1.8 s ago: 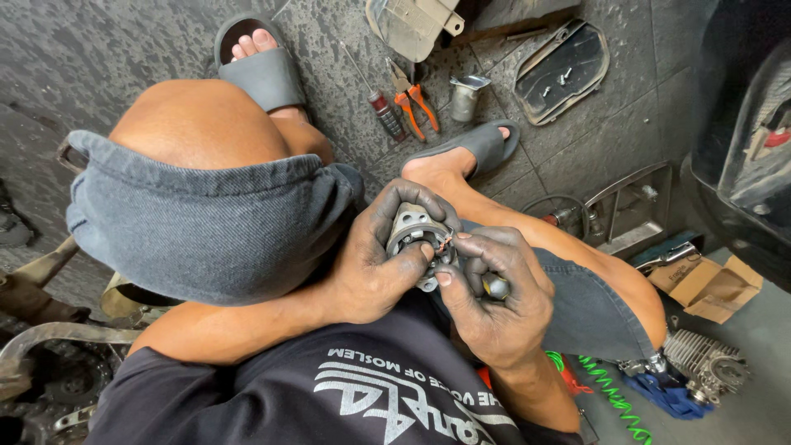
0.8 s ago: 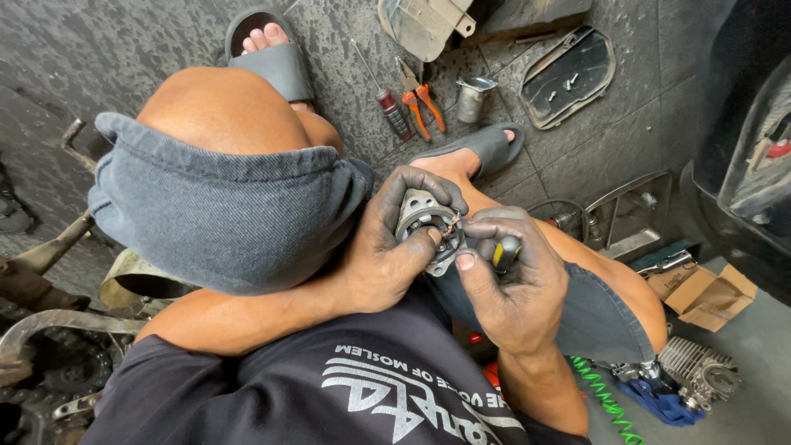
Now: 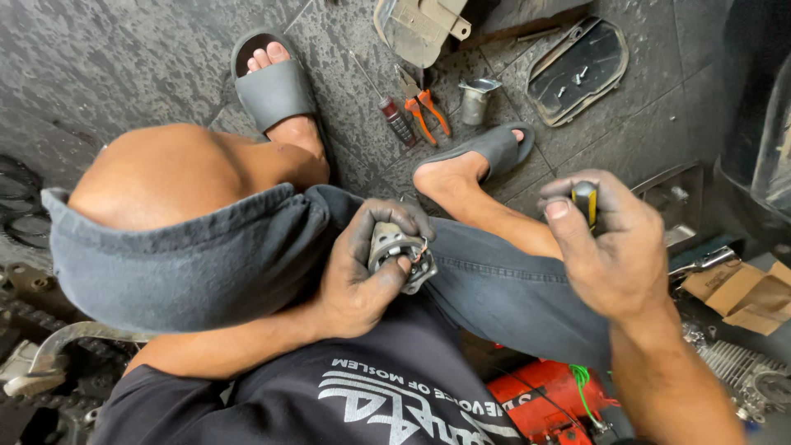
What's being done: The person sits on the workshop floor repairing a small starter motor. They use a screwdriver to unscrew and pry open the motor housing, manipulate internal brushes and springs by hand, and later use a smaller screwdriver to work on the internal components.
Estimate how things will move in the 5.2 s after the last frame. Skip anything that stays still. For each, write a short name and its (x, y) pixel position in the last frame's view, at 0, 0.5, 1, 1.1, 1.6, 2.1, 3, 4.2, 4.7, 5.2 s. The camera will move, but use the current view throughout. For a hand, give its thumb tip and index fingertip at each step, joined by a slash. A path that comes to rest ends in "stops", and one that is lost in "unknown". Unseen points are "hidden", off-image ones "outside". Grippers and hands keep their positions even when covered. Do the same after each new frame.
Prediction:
starter motor end cap with brushes: (403, 255) (413, 288) (429, 299) (436, 311) (464, 312) (436, 240) (393, 230) (382, 223) (375, 234) (375, 235)
small yellow and black screwdriver: (583, 205) (370, 189) (588, 120) (652, 209) (647, 416) (541, 217) (504, 111) outside (422, 258) (418, 258)
left hand: (408, 261)/(412, 229) (425, 292)/(418, 269) (429, 298)/(419, 273) (437, 310)/(426, 283) (467, 311)/(455, 282) (436, 233)/(427, 210) (392, 224)/(383, 203) (383, 227)/(373, 202) (372, 229)/(361, 208) (372, 230)/(360, 209)
right hand: (550, 205)/(551, 194) (368, 203)/(367, 193) (559, 142)/(557, 119) (594, 218)/(593, 195) outside/(610, 351) (513, 233)/(519, 205) (484, 144)/(484, 110) outside (400, 259)/(415, 244) (398, 252)/(406, 243)

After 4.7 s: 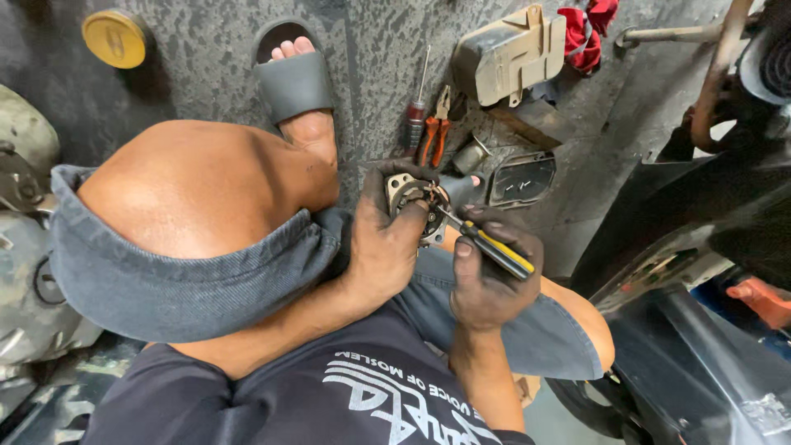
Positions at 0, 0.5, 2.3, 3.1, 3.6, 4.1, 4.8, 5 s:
small yellow and black screwdriver: (492, 246) (476, 246) (513, 218) (506, 220) (504, 223) (505, 220) (519, 220) (504, 234)
left hand: (418, 201)/(419, 176) (417, 201)/(419, 176) (335, 272)/(333, 272) (401, 321)/(391, 271) (408, 326)/(392, 285) (364, 275)/(356, 247) (372, 165)/(382, 186) (384, 176)/(403, 171)
right hand: (462, 239)/(491, 231) (451, 232)/(477, 227) (486, 219)/(508, 202) (479, 221)/(499, 207) (476, 223)/(499, 206) (477, 222)/(499, 205) (492, 226)/(510, 204) (476, 234)/(487, 219)

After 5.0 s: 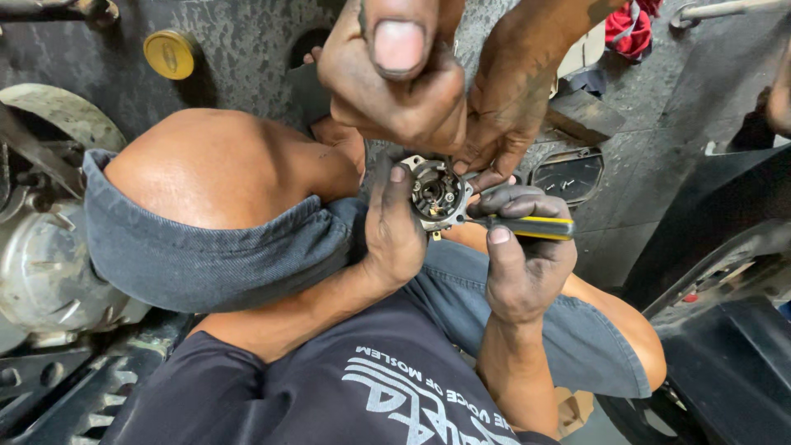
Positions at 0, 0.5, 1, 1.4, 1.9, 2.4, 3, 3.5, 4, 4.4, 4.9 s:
starter motor end cap with brushes: (436, 193) (434, 193) (433, 185) (443, 187) (434, 177) (441, 187) (441, 189) (450, 192) (451, 194) (455, 193) (460, 199)
small yellow and black screwdriver: (524, 226) (477, 212) (469, 200) (485, 218) (479, 208) (502, 195) (487, 205) (491, 212) (493, 191) (500, 197) (501, 207)
left hand: (399, 168)/(421, 164) (408, 182)/(426, 159) (416, 186)/(423, 159) (418, 184)/(428, 156) (419, 184)/(429, 155) (425, 187)/(434, 154) (423, 184)/(432, 151) (442, 218)/(436, 159) (452, 228)/(455, 171) (458, 231)/(468, 184) (463, 234)/(467, 188)
right hand: (493, 226)/(505, 210) (455, 220)/(462, 203) (450, 210)/(464, 198) (457, 209)/(459, 206) (449, 203)/(452, 189) (465, 198)/(468, 192) (468, 205)/(471, 196) (472, 210)/(471, 196) (468, 197)/(472, 201) (476, 203)/(478, 202) (476, 212)/(478, 203)

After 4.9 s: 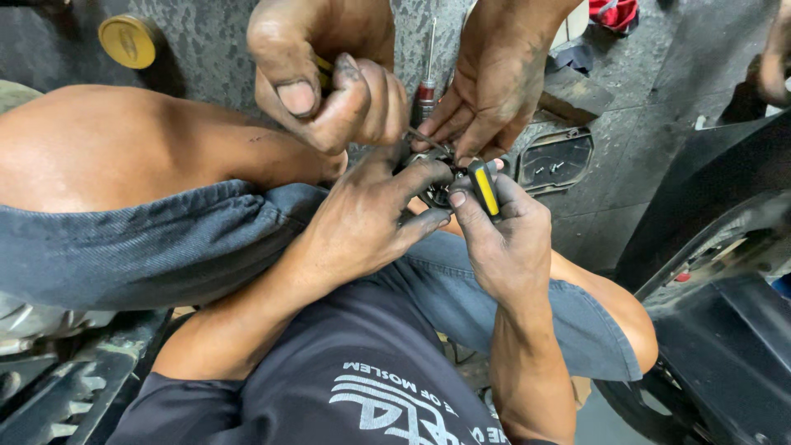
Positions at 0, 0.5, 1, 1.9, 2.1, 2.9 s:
starter motor end cap with brushes: (438, 182) (446, 184) (452, 186) stops
small yellow and black screwdriver: (483, 189) (481, 205) (543, 212) (514, 208) (519, 208) (508, 224)
left hand: (443, 218)/(444, 169) (440, 228)/(444, 178) (442, 227)/(449, 177) (442, 226)/(442, 181) (446, 225)/(444, 181) (445, 227)/(446, 186)
right hand: (457, 195)/(459, 186) (460, 211)/(458, 198) (540, 211)/(510, 190) (496, 205)/(496, 187) (505, 207)/(504, 185) (487, 221)/(490, 201)

